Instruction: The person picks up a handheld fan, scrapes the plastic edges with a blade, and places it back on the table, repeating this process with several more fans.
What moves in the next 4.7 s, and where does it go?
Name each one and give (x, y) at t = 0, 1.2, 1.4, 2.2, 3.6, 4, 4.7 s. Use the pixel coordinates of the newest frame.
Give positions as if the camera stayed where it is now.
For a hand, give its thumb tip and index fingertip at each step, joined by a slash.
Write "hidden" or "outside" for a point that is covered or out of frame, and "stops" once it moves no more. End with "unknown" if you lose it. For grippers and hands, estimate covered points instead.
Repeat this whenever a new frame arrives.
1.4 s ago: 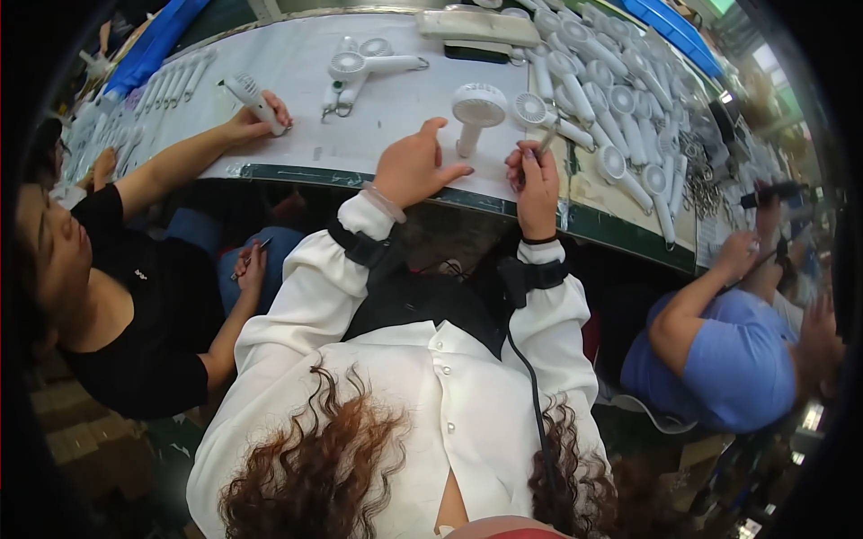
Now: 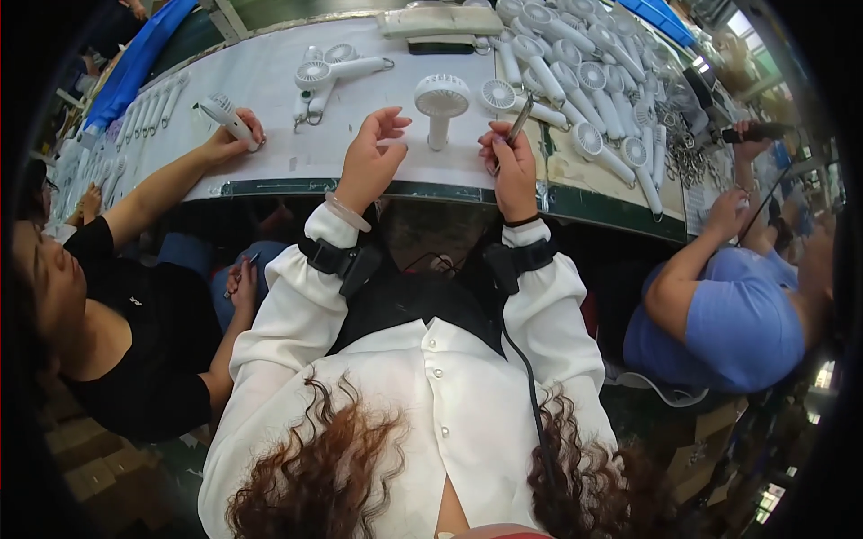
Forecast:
metal scraping blade: (518, 124) (519, 130) (523, 131) (523, 144) (511, 136) (569, 127) (514, 108)
white handheld fan: (441, 108) (359, 38) (283, 7) (214, 92) (190, 92) stops
white handheld fan: (519, 104) (519, 104) (519, 104) (519, 104) (519, 104) (519, 104) (489, 101)
left hand: (401, 144)/(398, 113) (386, 74)/(387, 68) (286, 39)/(308, 41) (226, 114)/(221, 103) (336, 64)/(328, 46) (420, 158)/(427, 147) (423, 161)/(431, 153)
right hand: (497, 139)/(489, 127) (500, 146)/(493, 132) (501, 147)/(493, 134) (509, 150)/(501, 141) (490, 154)/(487, 140) (548, 129)/(555, 118) (495, 126)/(516, 109)

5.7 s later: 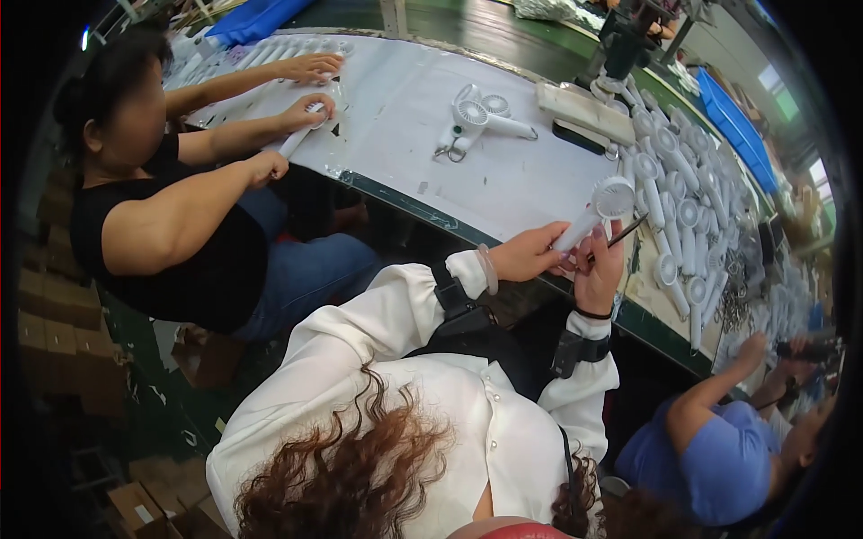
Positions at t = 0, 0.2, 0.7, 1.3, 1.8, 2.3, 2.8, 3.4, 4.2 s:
metal scraping blade: (624, 232) (622, 234) (618, 233) (612, 234) (622, 243) (618, 237) (623, 244) (636, 244) (630, 263)
white handheld fan: (596, 213) (600, 218) (592, 216) (586, 219) (573, 206) (572, 199) (566, 190) (522, 145) (484, 104)
left hand: (568, 257)/(578, 230) (568, 263)/(581, 244) (566, 250)/(573, 230) (562, 247)/(572, 225) (560, 238)/(557, 221) (559, 240)/(553, 217) (554, 233)/(549, 211) (518, 171)/(499, 150) (483, 120)/(473, 87)
right hand: (596, 229)/(606, 208) (594, 229)/(602, 210) (586, 224)/(603, 212) (576, 228)/(596, 211) (602, 238)/(609, 221) (602, 241)/(601, 225) (602, 241)/(600, 228) (616, 251)/(616, 240) (610, 268)/(611, 257)

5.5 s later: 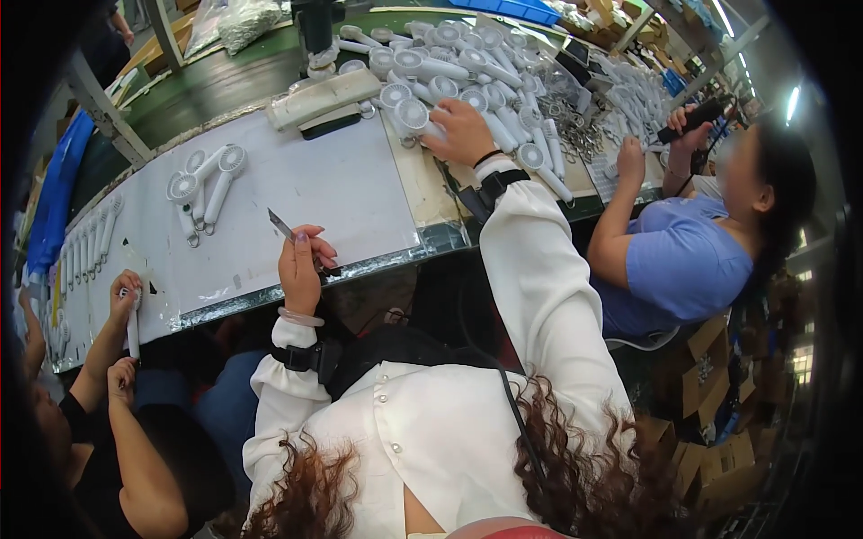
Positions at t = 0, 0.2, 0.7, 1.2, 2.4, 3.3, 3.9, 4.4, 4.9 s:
metal scraping blade: (286, 230) (286, 230) (285, 227) (285, 229) (229, 262) (241, 259) (220, 265) stops
bunch of white handheld fans: (429, 124) (425, 123) (430, 127) (357, 158) (246, 191) (228, 201) stops
pair of white handheld fans: hidden hidden hidden (537, 159) (537, 159) (537, 159) (537, 159) (523, 146) (528, 140)
right hand: (430, 140)/(431, 116) (433, 143)/(432, 118) (446, 152)/(430, 125) (403, 180)/(369, 161) (265, 215)/(259, 158) (321, 193)/(307, 159) (480, 167)/(494, 135) (512, 170)/(526, 150) (517, 164)/(530, 156)

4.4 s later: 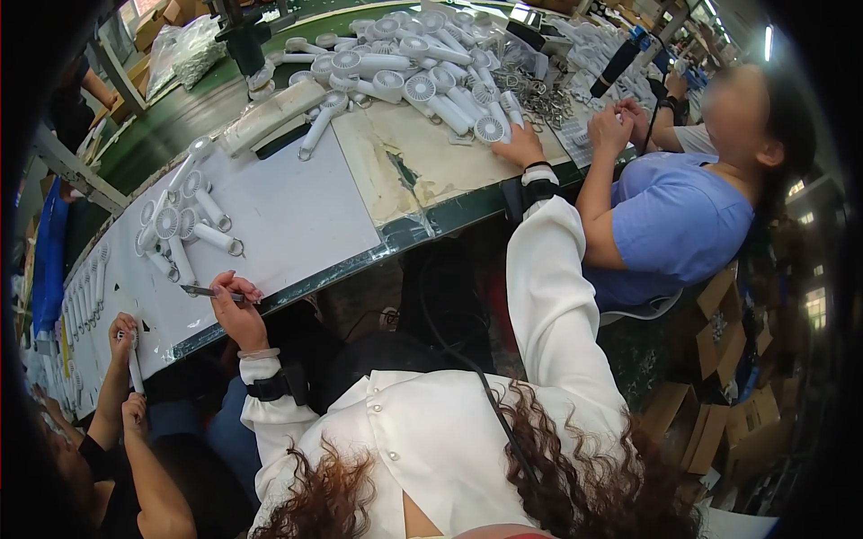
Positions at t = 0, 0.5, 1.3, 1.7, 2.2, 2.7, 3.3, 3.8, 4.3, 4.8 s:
metal scraping blade: (205, 291) (208, 288) (210, 288) (208, 283) (234, 272) (235, 250) (268, 236) (255, 250) (256, 249) (272, 242)
pair of white handheld fans: (502, 124) (505, 117) (236, 191) (241, 197) (229, 210) stops
white fan with open head: hidden hidden (432, 105) (432, 105) (427, 101) (348, 163) (307, 207) (277, 187) stops
left hand: (214, 287)/(232, 273) (216, 286)/(233, 272) (223, 283)/(239, 269) (222, 280)/(239, 267) (238, 275)/(260, 267) (247, 253)/(269, 255) (277, 238)/(303, 235) (262, 247)/(291, 238) (264, 248)/(292, 244) (278, 248)/(304, 246)
right hand: (495, 150)/(508, 128) (499, 143)/(512, 133) (259, 211)/(263, 189) (232, 207)/(244, 170) (437, 116)/(446, 94) (366, 165)/(359, 160) (319, 207)/(316, 198) (291, 161)/(293, 146) (345, 148)/(344, 130) (368, 166)/(369, 151)

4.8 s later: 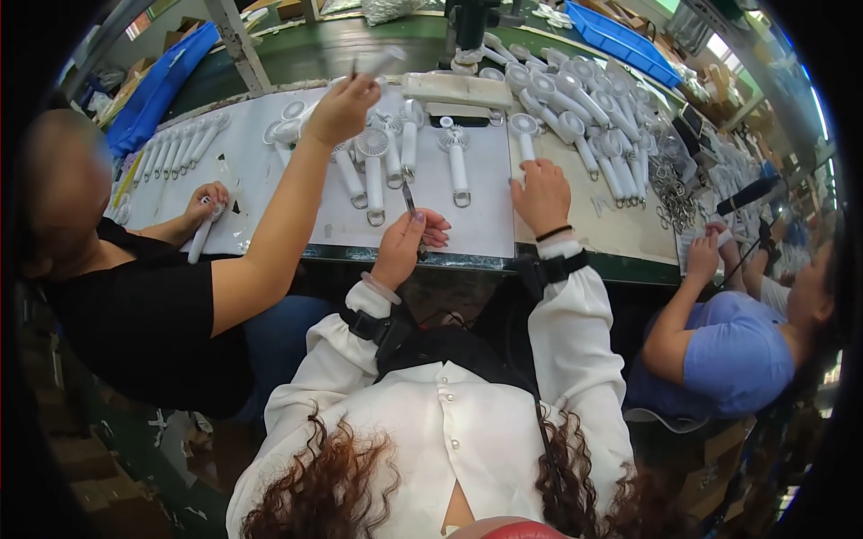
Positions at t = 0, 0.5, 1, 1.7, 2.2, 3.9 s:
metal scraping blade: (410, 202) (406, 207) (422, 237) (426, 232) (429, 229) (447, 195)
white handheld fan: (526, 140) (545, 150) stops
white handheld fan: hidden hidden (554, 186) (646, 201) (650, 209) hidden
left hand: (415, 211)/(436, 220) (418, 217)/(435, 225) (431, 246)/(439, 250) unknown
right hand: (518, 180)/(524, 167) (497, 215)/(503, 207) (559, 202)/(575, 194) (640, 221)/(648, 226) (637, 221)/(648, 227) (446, 236)/(464, 195)

